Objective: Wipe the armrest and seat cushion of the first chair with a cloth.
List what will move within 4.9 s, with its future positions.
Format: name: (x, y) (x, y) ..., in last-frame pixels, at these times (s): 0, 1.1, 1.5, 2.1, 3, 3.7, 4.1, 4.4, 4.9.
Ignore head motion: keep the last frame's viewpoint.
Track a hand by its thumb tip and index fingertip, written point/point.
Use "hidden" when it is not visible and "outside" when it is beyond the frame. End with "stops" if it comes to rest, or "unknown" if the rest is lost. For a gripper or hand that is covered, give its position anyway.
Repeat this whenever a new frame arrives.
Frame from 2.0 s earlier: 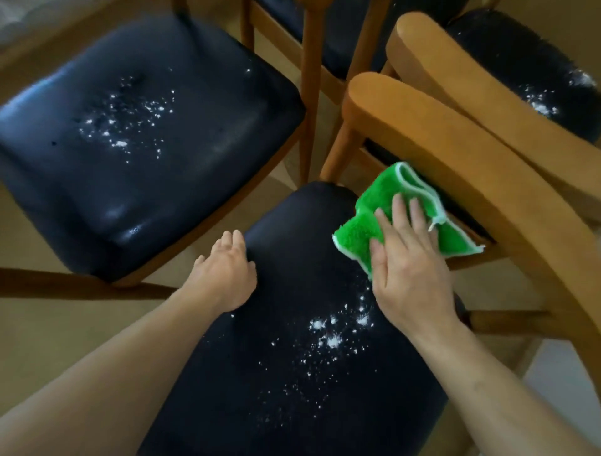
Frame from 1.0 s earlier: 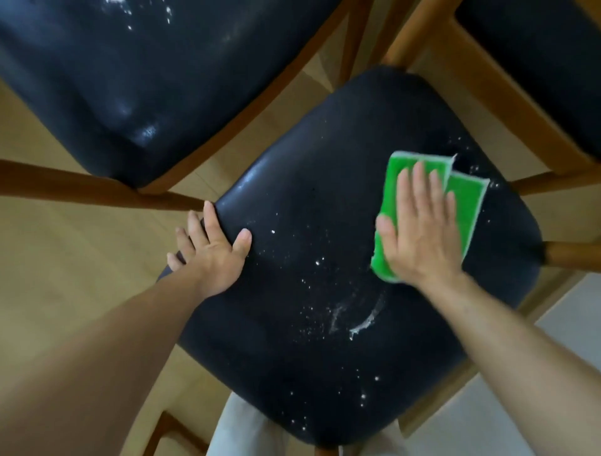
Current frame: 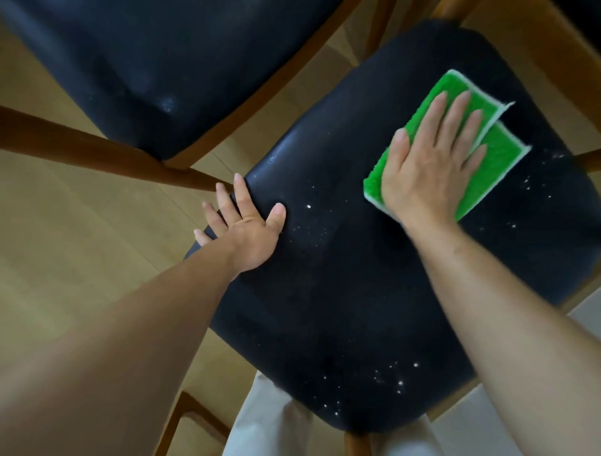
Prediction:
green cloth with white trim: (443, 153) (237, 286) (384, 98) (298, 355) (371, 317) (368, 372) (472, 315) (379, 396) (490, 291)
left hand: (277, 204)/(236, 174) (131, 157)/(190, 166) (149, 151)/(201, 163) (174, 148)/(216, 164) (269, 210)/(230, 193) (318, 229)/(262, 199) (330, 281)/(282, 211) (321, 282)/(284, 219) (319, 282)/(287, 220)
right hand: (399, 135)/(440, 103) (198, 317)/(190, 281) (333, 90)/(344, 71) (291, 381)/(271, 356) (352, 342)/(327, 306) (329, 375)/(332, 329) (444, 294)/(487, 280) (385, 367)/(428, 388) (465, 251)/(501, 246)

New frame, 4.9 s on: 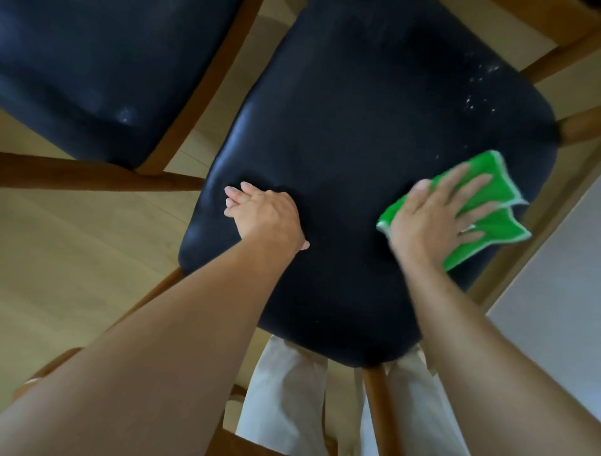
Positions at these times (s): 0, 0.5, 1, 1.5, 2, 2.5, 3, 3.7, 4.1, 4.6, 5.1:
green cloth with white trim: (455, 212) (352, 335) (500, 149) (511, 124) (349, 51) (474, 73) (345, 132) (370, 275) (367, 87) (447, 237) (374, 278)
left hand: (303, 243)/(262, 196) (302, 243)/(255, 193) (303, 242)/(244, 186) (300, 243)/(236, 185) (298, 247)/(236, 186) (298, 241)/(237, 186) (298, 243)/(233, 186) (302, 245)/(235, 188) (299, 245)/(240, 182) (294, 235)/(237, 178) (286, 273)/(262, 259)
right hand: (423, 181)/(460, 169) (363, 356)/(324, 357) (469, 139)/(509, 114) (476, 116)/(512, 85) (304, 72)/(316, 16) (456, 48)/(476, 32) (324, 163)/(308, 121) (361, 310)/(338, 276) (328, 114)/(338, 68) (413, 240)/(448, 208) (343, 293)/(376, 257)

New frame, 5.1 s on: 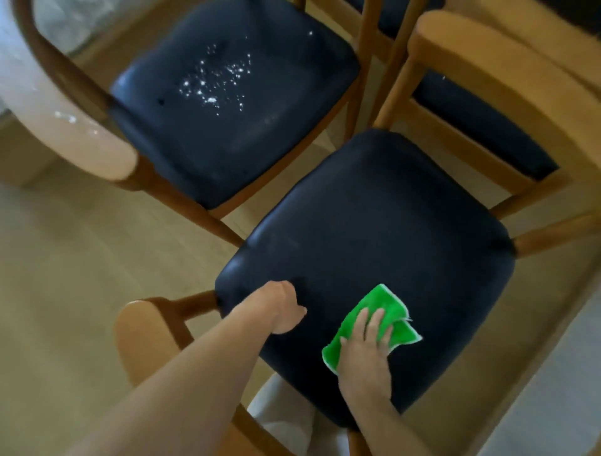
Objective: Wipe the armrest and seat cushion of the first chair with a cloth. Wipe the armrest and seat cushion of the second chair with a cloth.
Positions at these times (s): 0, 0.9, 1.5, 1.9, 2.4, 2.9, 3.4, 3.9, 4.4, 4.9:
green cloth with white trim: (371, 329) (295, 246) (214, 209) (74, 128) (24, 79) (58, 127) (2, 30) (15, 76) outside outside
left hand: (303, 302)/(285, 292) (194, 237)/(191, 245) (172, 208)/(164, 219) (87, 199)/(93, 203) outside outside outside/(34, 3) outside outside/(40, 2) outside
right hand: (343, 339)/(374, 310) (260, 240)/(296, 230) (225, 178)/(217, 195) (20, 128)/(76, 98) outside/(42, 43) (60, 86)/(88, 121) outside/(32, 15) (29, 40)/(49, 77) outside outside

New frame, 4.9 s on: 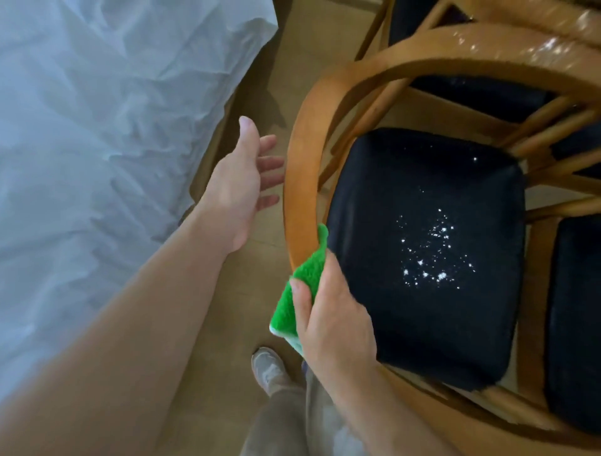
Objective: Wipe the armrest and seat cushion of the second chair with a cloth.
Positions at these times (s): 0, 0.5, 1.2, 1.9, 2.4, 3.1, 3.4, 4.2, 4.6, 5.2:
green cloth with white trim: (302, 293) (306, 158) (323, 169) (454, 51) (482, 40) (562, 56) (596, 76) (534, 52) outside outside
left hand: (246, 117)/(285, 140) (242, 117)/(299, 154) (296, 21)/(338, 85) (370, 51)/(345, 80) (374, 47)/(348, 76) (441, 15)/(415, 47) (442, 13)/(417, 50) (443, 11)/(424, 49) (446, 9)/(429, 47) (455, 4)/(434, 40)
right hand: (293, 279)/(318, 251) (333, 104)/(351, 107) (306, 157)/(324, 122) (435, 28)/(450, 13) (457, 42)/(468, 21) (553, 50)/(584, 27) (587, 54)/outside (515, 44)/(525, 32) outside outside

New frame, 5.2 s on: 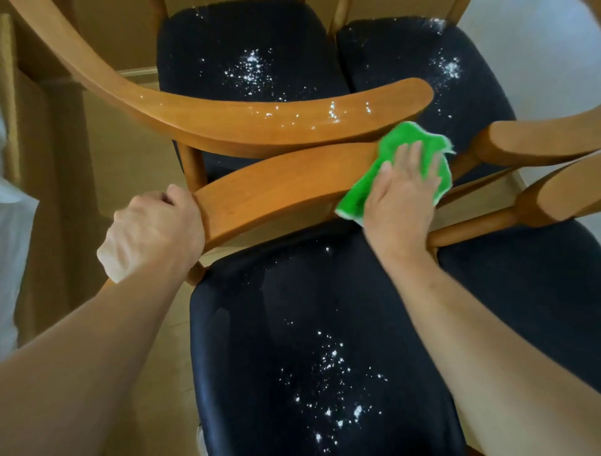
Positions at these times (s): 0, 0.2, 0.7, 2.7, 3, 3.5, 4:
green cloth with white trim: (399, 172) (322, 195) (378, 203) (341, 243) (322, 379) (366, 288) (325, 445)
left hand: (167, 178)/(177, 214) (165, 179)/(174, 216) (159, 187)/(167, 198) (155, 406)/(176, 374) (207, 321)/(182, 339) (189, 381)/(173, 353) (193, 383)/(171, 359)
right hand: (392, 162)/(408, 144) (311, 212)/(308, 177) (376, 209)/(382, 183) (318, 240)/(331, 215) (291, 395)/(303, 352) (346, 285)/(366, 258) outside/(310, 405)

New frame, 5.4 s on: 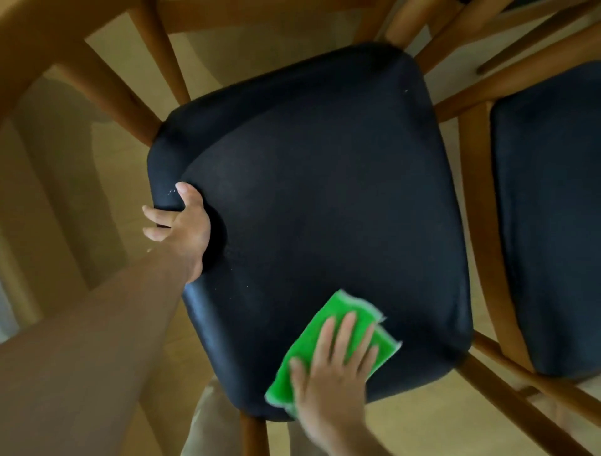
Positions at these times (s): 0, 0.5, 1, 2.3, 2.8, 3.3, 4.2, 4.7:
green cloth with white trim: (331, 355) (401, 237) (257, 319) (204, 176) (281, 384) (284, 273) (334, 372) (415, 351)
right hand: (301, 342)/(336, 318) (376, 220)/(403, 187) (231, 345)/(218, 298) (163, 180)/(154, 146) (297, 406)/(269, 393) (250, 280)/(269, 235) (339, 348)/(376, 367) (416, 319)/(449, 327)

